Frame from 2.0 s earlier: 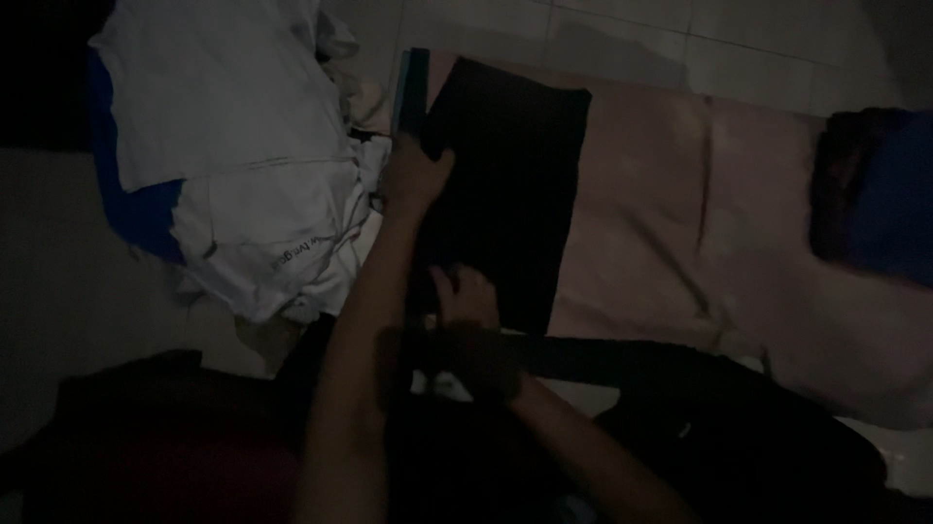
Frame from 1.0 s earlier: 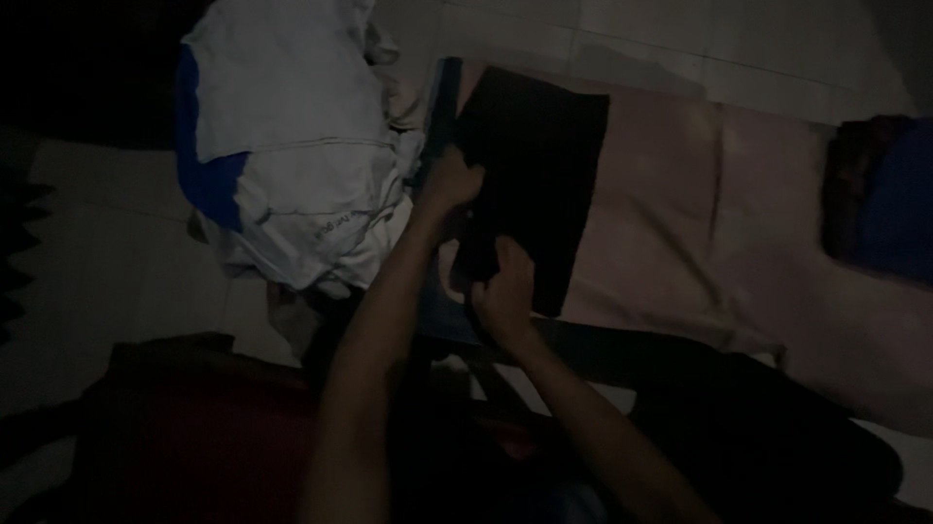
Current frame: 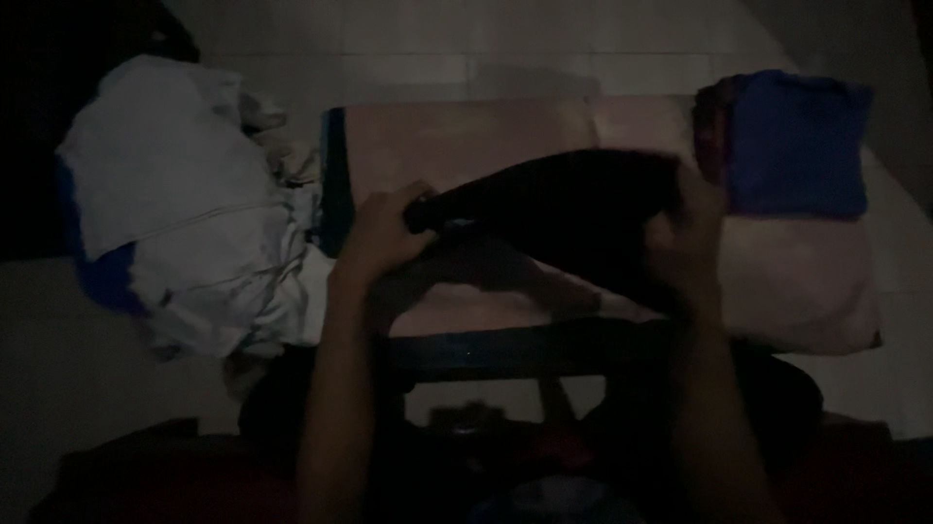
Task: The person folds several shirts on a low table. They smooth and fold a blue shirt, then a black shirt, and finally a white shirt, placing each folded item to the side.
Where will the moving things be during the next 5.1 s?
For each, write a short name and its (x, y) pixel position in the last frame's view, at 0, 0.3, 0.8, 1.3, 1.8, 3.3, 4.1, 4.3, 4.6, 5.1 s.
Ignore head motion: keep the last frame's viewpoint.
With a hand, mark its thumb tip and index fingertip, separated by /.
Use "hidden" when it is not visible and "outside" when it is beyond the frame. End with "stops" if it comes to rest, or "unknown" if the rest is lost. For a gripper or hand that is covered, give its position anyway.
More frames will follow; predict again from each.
black T-shirt: (576, 215) (558, 247) (548, 236) (544, 225) (555, 227) (731, 164) (764, 145) stops
pink blanket: (598, 134) (598, 134) (598, 134) (598, 134) (598, 134) (598, 134) (598, 134) (598, 134) (598, 134) (609, 215)
left hand: (437, 230)/(438, 202) (480, 205)/(471, 184) (459, 195)/(441, 183) (483, 231)/(432, 232) (476, 217)/(462, 193) (692, 151)/(657, 127) (678, 189)/(657, 157) (663, 201)/(649, 165) (601, 235)/(593, 196) (521, 314)/(520, 298)
right hand: (652, 204)/(650, 181) (670, 176)/(683, 144) (630, 202)/(649, 198) (634, 208)/(636, 191) (667, 207)/(671, 179) (838, 183)/(855, 165) (754, 199)/(785, 156) (707, 213)/(725, 170) (635, 241)/(650, 198) (564, 314)/(555, 303)

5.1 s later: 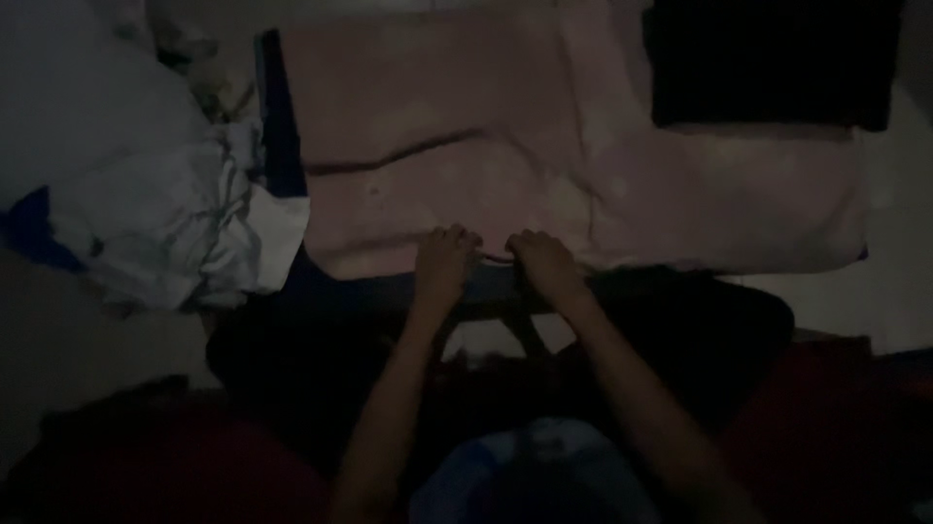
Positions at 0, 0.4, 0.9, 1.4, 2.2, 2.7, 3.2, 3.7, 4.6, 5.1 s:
white T-shirt with blue print: (66, 102) (66, 102) (66, 102) (66, 102) (84, 147) (70, 145) (90, 182) (260, 210) (321, 233) (363, 223)
pink blanket: (569, 153) (536, 158) (528, 178) (528, 147) stops
left hand: (475, 260)/(474, 244) (422, 300)/(414, 281) (384, 338)/(375, 309) (186, 278)/(119, 232) (87, 220)/(49, 205) (109, 196)/(79, 186) (103, 208)/(67, 200) (325, 194)/(324, 172) (463, 270)/(470, 260) (419, 220)/(431, 214)
right hand: (520, 258)/(511, 247) (494, 297)/(487, 285) (451, 327)/(449, 305) (236, 269)/(200, 205) (145, 187)/(94, 149) (131, 107)/(133, 119) (195, 87)/(190, 100) (466, 123)/(451, 116) (442, 216)/(449, 201) (500, 207)/(492, 215)

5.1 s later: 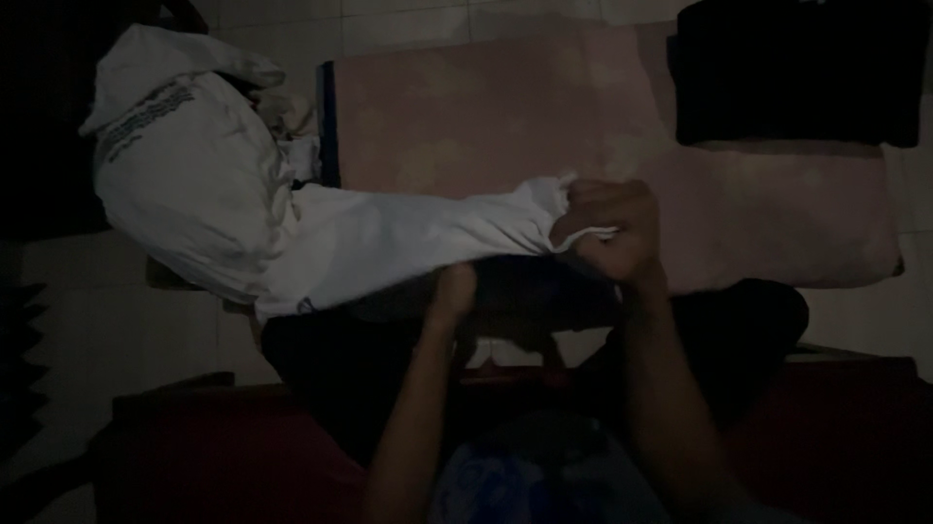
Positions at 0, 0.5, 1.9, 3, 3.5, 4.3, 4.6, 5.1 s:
white T-shirt with blue print: (430, 240) (434, 261) (500, 213) (480, 219) (487, 230) (484, 239) (485, 234) (488, 226)
left hand: (479, 238)/(488, 234) (493, 268)/(485, 276) (480, 229)/(468, 236) (438, 262)/(410, 252) (459, 248)/(444, 243) (451, 268)/(450, 260) (435, 265)/(419, 253) (403, 237)/(402, 210)
right hand: (568, 226)/(560, 233) (517, 237)/(515, 229) (512, 262)/(499, 261) (482, 231)/(490, 205) (461, 279)/(461, 260) (547, 254)/(563, 237) (578, 241)/(580, 240) (611, 216)/(613, 202)

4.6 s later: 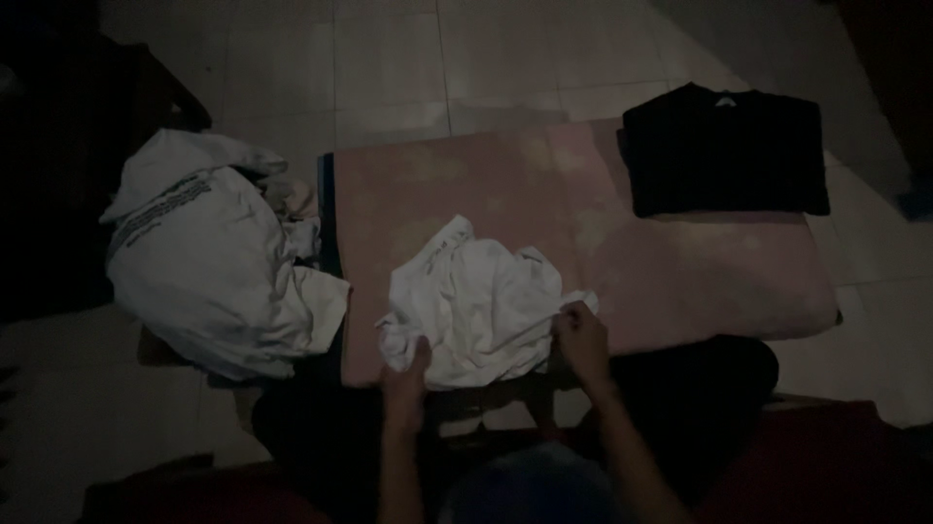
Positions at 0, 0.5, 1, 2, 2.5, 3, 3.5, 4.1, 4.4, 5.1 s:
white T-shirt with blue print: (474, 306) (477, 300) (477, 308) (474, 301) (499, 304) (501, 298) (515, 214) (522, 90) (507, 192) (485, 222)
left hand: (428, 337)/(413, 325) (398, 312)/(397, 286) (412, 319)/(406, 297) (379, 293)/(384, 279) (492, 331)/(483, 318) (462, 290)/(470, 282) (418, 177)/(433, 163) (336, 70)/(357, 57) (330, 228)/(350, 210) (344, 331)/(352, 331)
right hand: (561, 309)/(563, 307) (589, 285)/(590, 272) (525, 351)/(529, 333) (589, 275)/(595, 275) (575, 310)/(576, 325) (594, 271)/(571, 269) (651, 157)/(630, 148) (739, 89)/(724, 83) (681, 206)/(674, 205) (649, 283)/(661, 277)

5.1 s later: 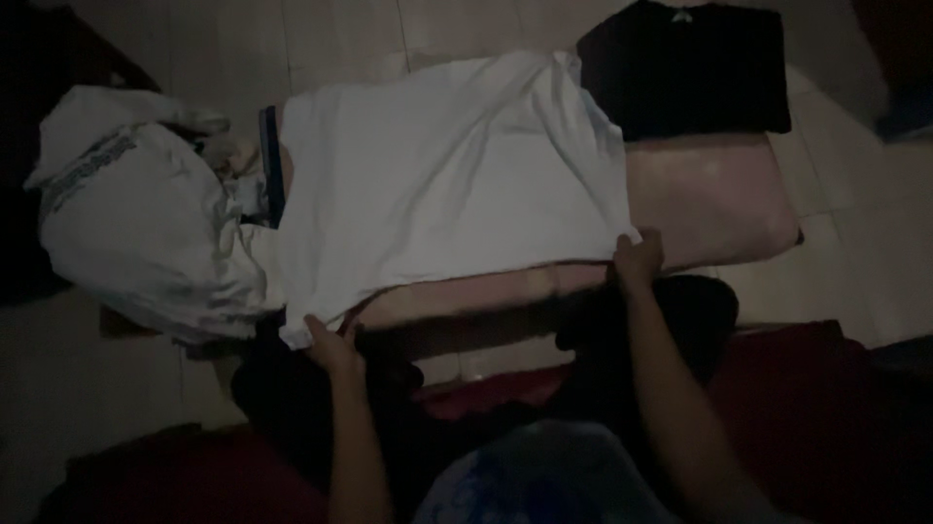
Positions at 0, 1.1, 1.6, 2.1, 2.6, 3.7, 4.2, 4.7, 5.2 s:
white T-shirt with blue print: (445, 182) (449, 178) (460, 186) (459, 184) (448, 198) (442, 203) (432, 223) (456, 200) (447, 203)
left hand: (307, 313)/(318, 310) (271, 344)/(275, 333) (321, 365)/(326, 356) (388, 353)/(371, 323) (388, 315)/(386, 312) (492, 254)/(491, 226) (487, 150)/(489, 123) (458, 81)/(455, 79) (488, 150)/(480, 127)
right hand: (623, 232)/(636, 223) (616, 253)/(619, 246) (635, 263)/(639, 262) (613, 266)/(615, 261) (626, 274)/(626, 270) (577, 226)/(576, 214) (556, 117)/(568, 106) (606, 36)/(612, 39) (610, 143)/(621, 136)

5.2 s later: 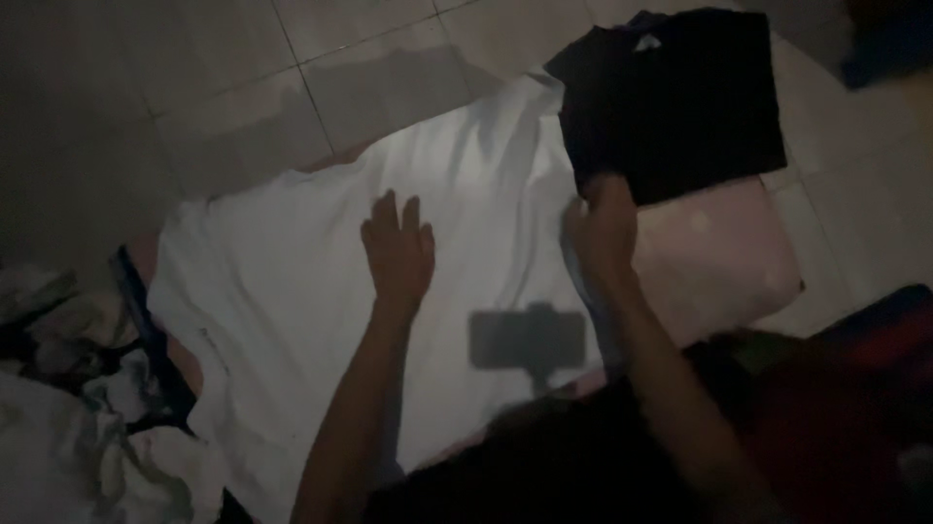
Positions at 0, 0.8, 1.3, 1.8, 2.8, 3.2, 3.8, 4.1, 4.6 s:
white T-shirt with blue print: (386, 298) (391, 299) (409, 297) (404, 280) (420, 319) (398, 288) (371, 287) (374, 276) (365, 279)
left hand: (426, 226)/(411, 197) (476, 355)/(460, 316) (436, 373)/(411, 337) (277, 353)/(247, 338) (153, 237)/(151, 233) (148, 268)/(137, 268) (190, 417)/(188, 408) (229, 427)/(231, 425) (295, 451)/(247, 446)
right hand: (576, 204)/(588, 193) (637, 316)/(642, 313) (562, 339)/(565, 314) (366, 310)/(349, 272) (325, 180)/(332, 168) (273, 222)/(267, 211) (295, 438)/(257, 405) (337, 424)/(296, 393) (479, 366)/(460, 339)

